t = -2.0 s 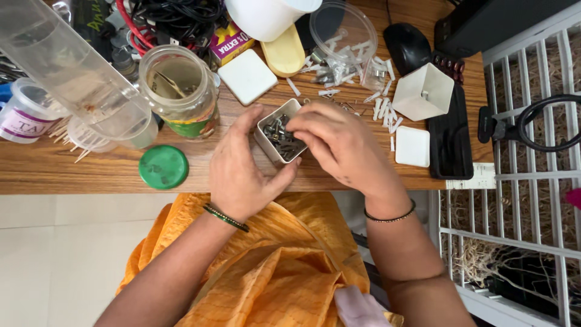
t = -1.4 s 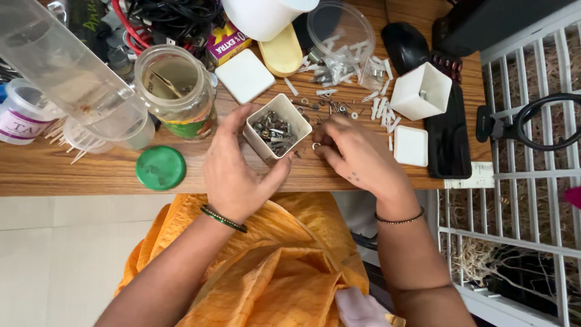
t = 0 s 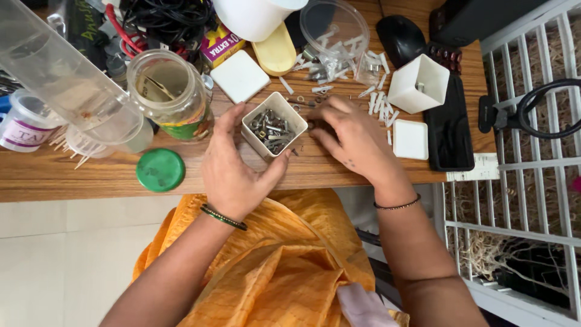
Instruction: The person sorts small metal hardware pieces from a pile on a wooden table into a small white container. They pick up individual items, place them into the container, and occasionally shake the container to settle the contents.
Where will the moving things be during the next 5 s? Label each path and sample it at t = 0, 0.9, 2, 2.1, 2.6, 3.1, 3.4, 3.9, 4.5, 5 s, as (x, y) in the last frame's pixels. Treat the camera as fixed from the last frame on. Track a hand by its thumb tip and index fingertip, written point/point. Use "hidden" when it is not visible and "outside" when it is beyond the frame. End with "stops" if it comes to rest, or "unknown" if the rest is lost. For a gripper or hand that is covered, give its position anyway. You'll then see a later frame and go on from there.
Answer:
right hand: (314, 130)/(318, 117) (316, 133)/(322, 122) (326, 125)/(327, 115) (327, 119)/(330, 110) (311, 112)/(314, 106) (318, 127)/(323, 121) (320, 121)/(320, 109) (321, 118)/(323, 110) (316, 150)/(316, 142) (305, 152)/(310, 144)

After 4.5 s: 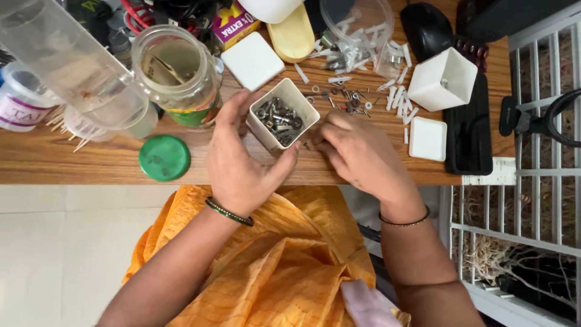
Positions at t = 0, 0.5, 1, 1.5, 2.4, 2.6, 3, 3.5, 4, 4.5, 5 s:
small white square container of metal hardware: (283, 114) (281, 117) (292, 122) stops
pile of small screws, nuts and washers: (350, 100) (350, 100) (350, 100) (350, 100) (350, 100) (350, 100) (350, 100) (350, 100) (350, 100) (350, 100) (338, 106)
white plastic wall plug: (339, 80) (339, 80) (339, 80) (339, 80) (339, 80) (339, 80) (339, 80) (333, 90) (351, 75) (358, 92) (358, 92)
left hand: (293, 145)/(240, 92) (291, 146)/(239, 95) (298, 153)/(257, 100) stops
right hand: (325, 145)/(326, 136) (313, 147)/(319, 139) (341, 111)/(342, 98) (352, 135)/(352, 130) (362, 114)/(357, 97) (363, 105)/(361, 90) (357, 102)/(350, 87) (343, 92)/(341, 86) (368, 66)/(367, 62) (365, 117)/(361, 103) (367, 142)/(355, 110)

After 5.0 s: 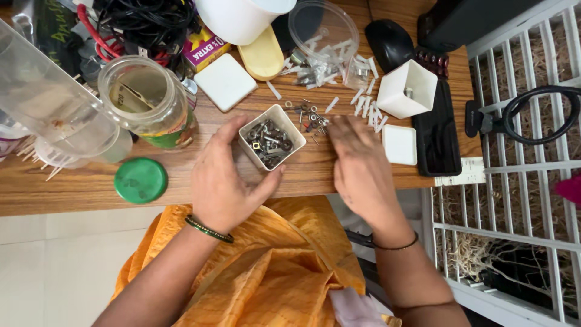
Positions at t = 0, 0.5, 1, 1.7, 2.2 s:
small white square container of metal hardware: (271, 138) (264, 140) (258, 139) (265, 142) (263, 143)
left hand: (278, 168)/(239, 119) (274, 167)/(231, 126) (268, 168)/(225, 133) (274, 168)/(232, 124) (273, 168)/(231, 128)
right hand: (346, 151)/(332, 121) (331, 131)/(322, 85) (304, 142)/(278, 110) (342, 123)/(327, 95) (303, 130)/(303, 108)

